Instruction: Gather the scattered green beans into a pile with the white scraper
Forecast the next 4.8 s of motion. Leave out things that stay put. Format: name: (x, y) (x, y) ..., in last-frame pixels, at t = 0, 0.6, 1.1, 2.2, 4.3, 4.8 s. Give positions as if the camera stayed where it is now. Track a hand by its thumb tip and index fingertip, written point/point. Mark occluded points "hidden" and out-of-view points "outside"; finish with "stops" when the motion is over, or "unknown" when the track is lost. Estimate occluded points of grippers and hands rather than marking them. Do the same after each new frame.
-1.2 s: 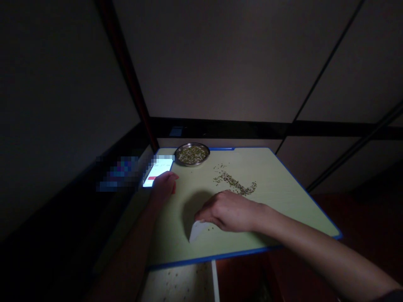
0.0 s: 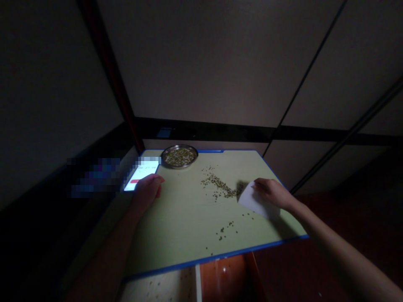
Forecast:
white plastic scraper: (258, 202) (228, 225) (230, 236) (222, 231) (159, 190) (171, 171)
left hand: (162, 179)/(162, 185) (161, 180)/(161, 184) (162, 179)/(161, 186) (161, 180)/(162, 185) (152, 181)/(154, 182) (162, 179)/(165, 175)
right hand: (255, 188)/(255, 190) (222, 209)/(222, 212) (221, 219)/(221, 224) (213, 214)/(216, 217) (266, 207)/(265, 194) (265, 210)/(264, 201)

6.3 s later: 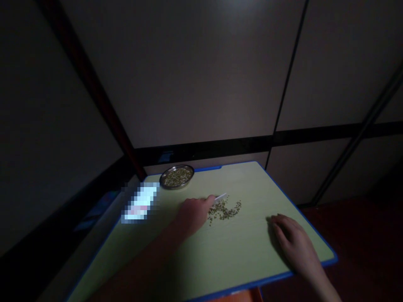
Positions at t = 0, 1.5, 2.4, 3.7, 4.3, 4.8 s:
white plastic scraper: (217, 199) (208, 185) (231, 187) (236, 203) (232, 221) (229, 222)
scattered green beans: (224, 211) (217, 200) (214, 199) (216, 206) (220, 203) (220, 203)
left hand: (208, 205)/(211, 204) (205, 179)/(206, 178) (183, 198)/(182, 204) (178, 201)/(178, 208) stops
right hand: (275, 227)/(271, 222) (278, 223)/(274, 218) (242, 192)/(234, 188) (251, 208)/(235, 200) (251, 229)/(230, 217) (247, 231)/(227, 219)

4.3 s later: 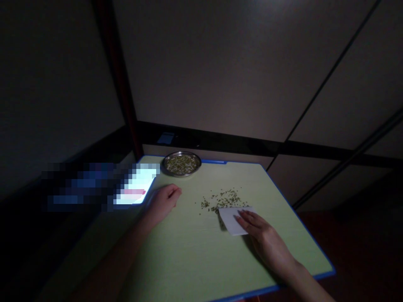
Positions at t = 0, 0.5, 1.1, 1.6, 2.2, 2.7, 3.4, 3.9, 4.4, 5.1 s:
white plastic scraper: (237, 221) (234, 222) (274, 207) (268, 230) (259, 233) (267, 215) (255, 220) (242, 231) (232, 222) (233, 221)
scattered green beans: (226, 200) (226, 200) (226, 206) (225, 206) (224, 206) (226, 207) (221, 212) (218, 214) (213, 219) (212, 217)
right hand: (254, 231)/(236, 217) (251, 234)/(233, 218) (278, 199)/(278, 198) (271, 220)/(270, 218) (261, 222)/(260, 221) (270, 206)/(271, 207) (257, 209)/(257, 213) (246, 216)/(246, 221) (234, 211)/(236, 216) (236, 208)/(238, 214)

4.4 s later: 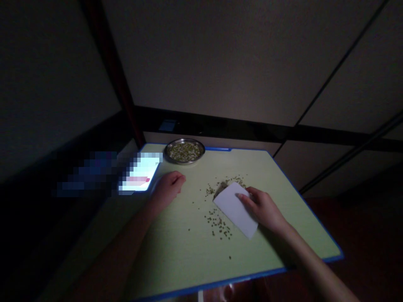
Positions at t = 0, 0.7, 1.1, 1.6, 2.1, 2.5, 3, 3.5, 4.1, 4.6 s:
white plastic scraper: (237, 208) (238, 207) (252, 195) (245, 223) (232, 216) (249, 203) (250, 234) (246, 223) (249, 214) (246, 218)
scattered green beans: (218, 206) (217, 204) (219, 195) (227, 188) (225, 186) (223, 187) (232, 187) stops
right hand: (240, 197)/(242, 202) (241, 195)/(243, 200) (254, 185)/(257, 188) (250, 209)/(251, 212) (237, 203)/(237, 204) (252, 192)/(254, 192) (253, 219)/(252, 220) (249, 211)/(249, 212) (254, 203)/(254, 203) (249, 208)/(249, 207)

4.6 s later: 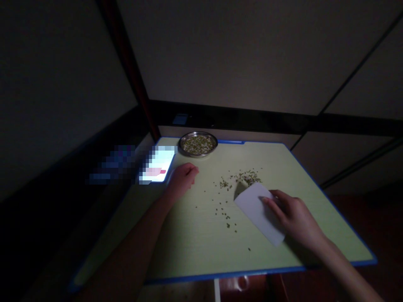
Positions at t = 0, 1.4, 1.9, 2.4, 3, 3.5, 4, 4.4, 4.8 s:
white plastic scraper: (261, 212) (267, 196) (252, 198) (253, 199) (253, 199) (250, 191) (249, 188) (238, 193) (249, 181)
scattered green beans: (244, 179) (241, 178) (231, 180) (232, 179) (232, 179) (226, 183) (224, 184) (225, 210) (224, 211)
right hand: (265, 202)/(264, 201) (273, 187)/(273, 186) (258, 189)/(257, 191) (258, 189)/(258, 188) (258, 189)/(259, 188) (254, 182)/(256, 181) (254, 177)/(255, 178) (243, 183)/(242, 182) (253, 171)/(255, 173)

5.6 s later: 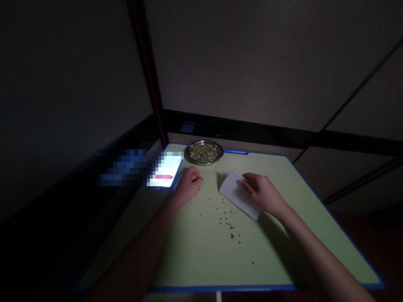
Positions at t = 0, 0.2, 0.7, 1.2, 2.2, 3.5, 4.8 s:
white plastic scraper: (240, 195) (244, 192) (213, 185) (229, 226) (212, 188) (261, 252) (255, 248)
scattered green beans: (228, 222) (228, 222) (229, 224) (256, 192) stops
left hand: (200, 182)/(198, 179) (200, 182)/(199, 179) (190, 171)/(187, 169) (191, 170)/(187, 170) (191, 172)/(187, 171) (194, 174)/(190, 172) (194, 175)/(191, 174)
right hand: (243, 183)/(240, 185) (245, 180)/(243, 182) (226, 186)/(219, 184) (245, 229)/(221, 235) (227, 191)/(219, 190) (279, 254)/(257, 260) (259, 238)/(245, 238)

